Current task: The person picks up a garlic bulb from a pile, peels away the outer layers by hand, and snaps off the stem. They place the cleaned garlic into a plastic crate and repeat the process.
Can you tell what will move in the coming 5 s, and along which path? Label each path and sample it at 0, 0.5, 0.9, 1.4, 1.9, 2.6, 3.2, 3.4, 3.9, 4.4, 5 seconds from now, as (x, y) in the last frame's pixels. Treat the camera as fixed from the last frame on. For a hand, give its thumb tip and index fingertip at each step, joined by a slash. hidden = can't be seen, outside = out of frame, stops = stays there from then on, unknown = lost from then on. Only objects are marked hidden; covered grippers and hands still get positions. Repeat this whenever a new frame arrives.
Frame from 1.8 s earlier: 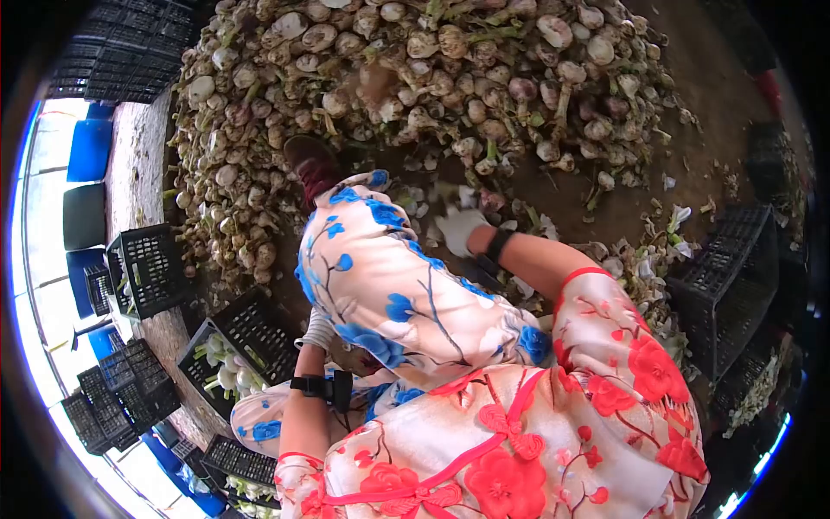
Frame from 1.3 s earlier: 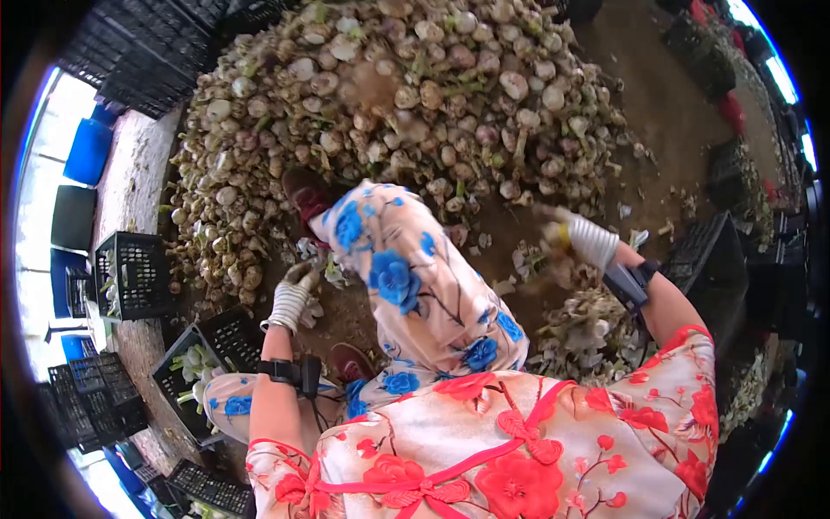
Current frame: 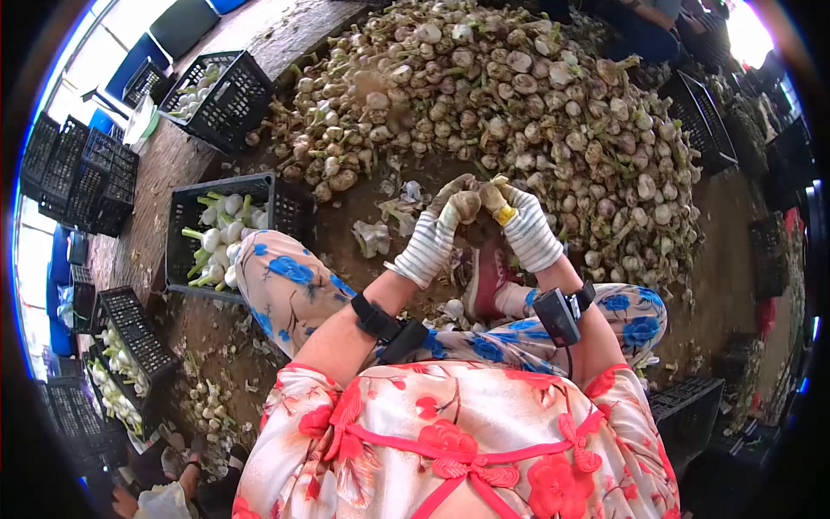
white garlic bulb with short stem: (467, 205) (465, 206) (467, 201) (461, 197) (464, 199) (459, 192) (449, 187) (444, 188) (451, 193) (448, 185) (440, 182)
left hand: (461, 200)/(467, 182) (443, 186)/(465, 190) (468, 195)/(473, 192) (455, 191)/(459, 179) (458, 176)/(475, 177) (457, 185)/(461, 173) (441, 192)/(456, 170) (448, 198)/(444, 168) (455, 200)/(455, 169) (444, 187)/(446, 163) (441, 184)/(438, 169)
right hand: (488, 193)/(476, 192) (482, 194)/(474, 193) (481, 197)/(477, 195) (474, 194)/(472, 184) (476, 189)/(470, 177) (486, 183)/(471, 179) (493, 171)/(486, 162) (480, 179)/(470, 170) (468, 193)/(472, 188) (469, 185)/(465, 179) (477, 186)/(483, 186)

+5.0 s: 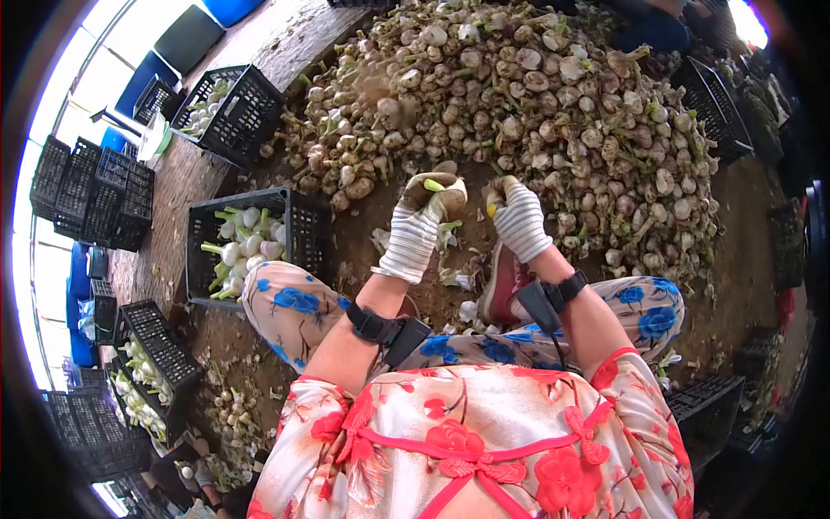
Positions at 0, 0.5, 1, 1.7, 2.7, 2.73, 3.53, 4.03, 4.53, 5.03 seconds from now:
white garlic bulb with short stem: (453, 193) (452, 200) (453, 201) (417, 200) hidden hidden hidden hidden hidden hidden
purple-tinged garlic bulb: hidden hidden hidden hidden hidden hidden (477, 195) (449, 208) (447, 219) (433, 192)
left hand: (454, 196)/(450, 179) (446, 195)/(445, 182) (440, 192)/(445, 181) (397, 179)/(409, 170) (395, 194)/(401, 189) (400, 194)/(404, 188) (493, 192)/(478, 172) (412, 185)/(444, 183) (425, 215)/(429, 195) (424, 194)/(413, 179)
right hand: (492, 193)/(498, 192) (464, 217)/(473, 198) (482, 199)/(488, 197) (434, 183)/(426, 178) (589, 191)/(592, 193) (595, 203)/(597, 205) (503, 169)/(489, 182) (461, 188)/(458, 185) (445, 202)/(442, 197) (446, 198)/(446, 184)

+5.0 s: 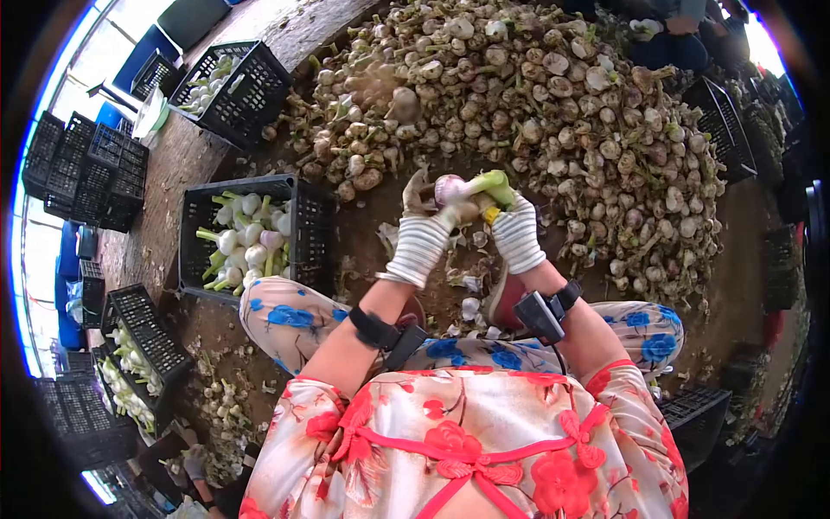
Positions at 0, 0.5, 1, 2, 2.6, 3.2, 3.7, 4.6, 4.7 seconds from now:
purple-tinged garlic bulb: (453, 192) (467, 209) (440, 210) (247, 240) stops
white garlic bulb with pale stem: hidden hidden hidden hidden (532, 152) (453, 204) (445, 206) (436, 213) (425, 208)
left hand: (456, 197)/(441, 179) (451, 204)/(455, 184) (428, 195)/(426, 190) (356, 179)/(368, 191) (424, 187)/(436, 191) (434, 192)/(450, 187) (436, 198)/(435, 177) (430, 196)/(433, 184) (413, 190)/(424, 185)
right hand: (475, 203)/(475, 188) (495, 196)/(487, 188) (474, 194)/(471, 191) (545, 171)/(557, 163) (529, 152)/(540, 137) (465, 182)/(456, 183) (467, 202)/(462, 193) (456, 208)/(450, 206) (473, 192)/(472, 195)

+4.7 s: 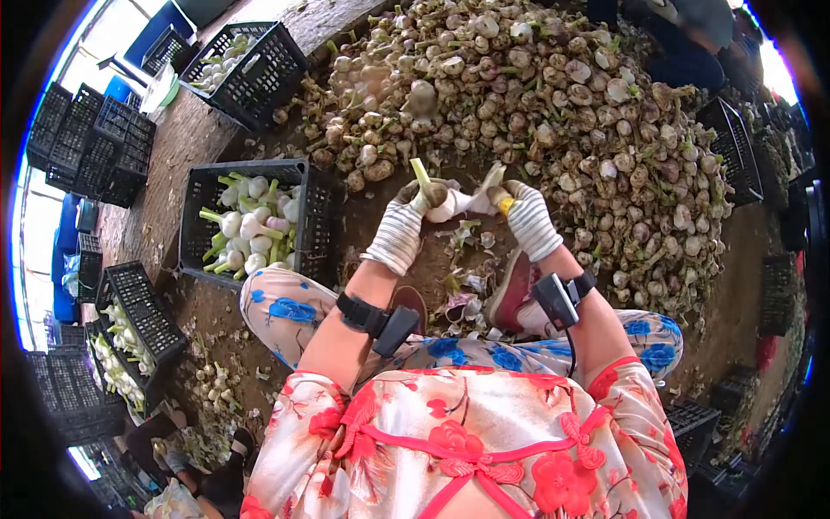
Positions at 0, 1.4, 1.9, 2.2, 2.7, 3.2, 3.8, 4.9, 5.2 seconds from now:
white garlic bulb with pale stem: (441, 205) (431, 207) (422, 200) (398, 190) hidden hidden hidden hidden hidden
left hand: (432, 186)/(443, 182) (422, 173)/(434, 176) (392, 165)/(407, 174) (376, 163)/(391, 170) (359, 177)/(360, 173) (384, 177)/(385, 172) (435, 195)/(431, 183) (435, 183)/(464, 193) (475, 221)/(454, 188)
right hand: (490, 193)/(488, 196) (453, 225)/(451, 212) (449, 228)/(447, 209) (449, 268)/(455, 249) (460, 226)/(456, 229) (467, 189)/(470, 187) (574, 181)/(584, 176) (479, 197)/(475, 188) (475, 197)/(467, 191)

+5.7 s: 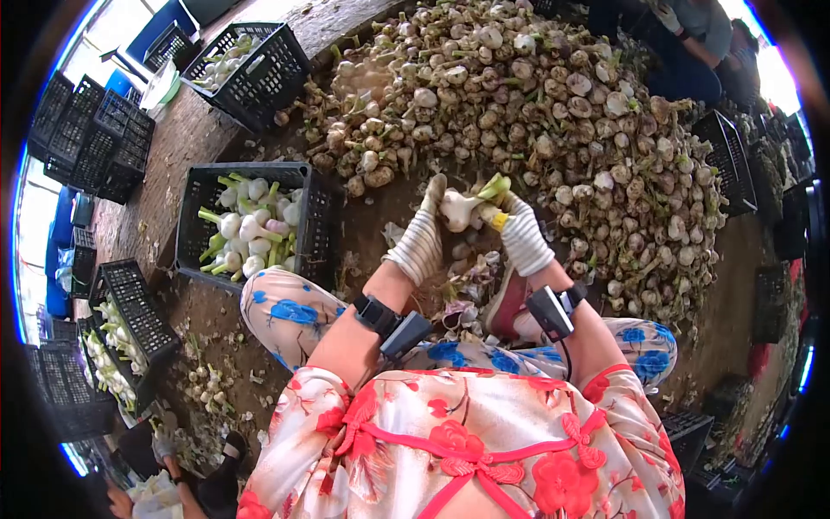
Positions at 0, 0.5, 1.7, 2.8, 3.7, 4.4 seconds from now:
white garlic bulb with green stem: (456, 209) (445, 201) (465, 223) (411, 190) (291, 179) hidden
left hand: (441, 185)/(474, 207) (450, 212)/(438, 186) (456, 233)/(468, 209) (386, 180)/(398, 181) (430, 248)/(424, 239) (444, 223)/(447, 216)
right hand: (483, 205)/(479, 194) (482, 202)/(479, 187) (508, 193)/(508, 180) (505, 215)/(502, 188) (416, 170)/(418, 163) (548, 194)/(554, 177)

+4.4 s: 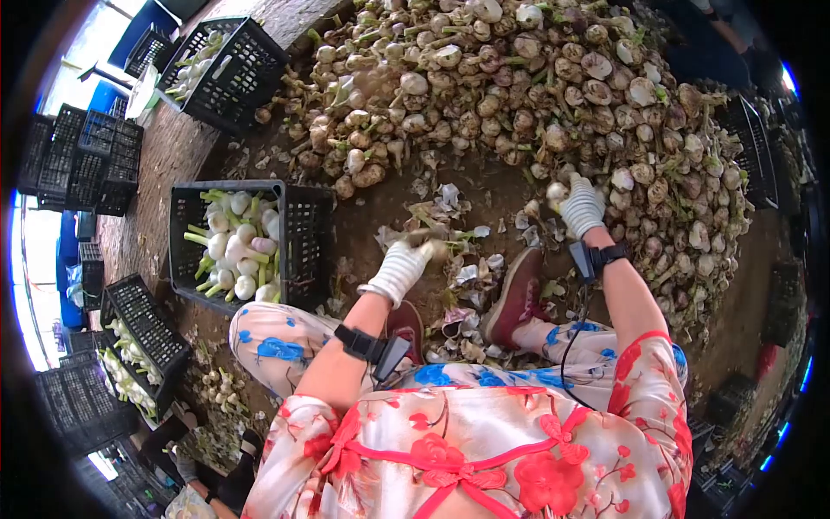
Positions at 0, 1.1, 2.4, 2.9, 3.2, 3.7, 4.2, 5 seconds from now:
garlic bulb with thick green stem: (562, 191) (435, 281) (433, 270) (386, 241) (393, 249) (367, 249) hidden hidden
brown-skinned garlic bulb: hidden hidden hidden hidden hidden hidden (526, 218) (447, 260)
left hand: (435, 242)/(439, 231) (418, 233)/(466, 266) (411, 285)/(429, 241) (347, 223)/(376, 216) (355, 221)/(388, 218) (328, 224)/(353, 222) (349, 215)/(361, 215) (415, 246)/(445, 230)
right hand: (558, 199)/(565, 178) (458, 272)/(453, 261) (487, 230)/(474, 220) (485, 263)/(489, 257) (423, 270)/(437, 217) (456, 305)/(461, 285) (530, 229)/(537, 217) (460, 239)/(449, 234)

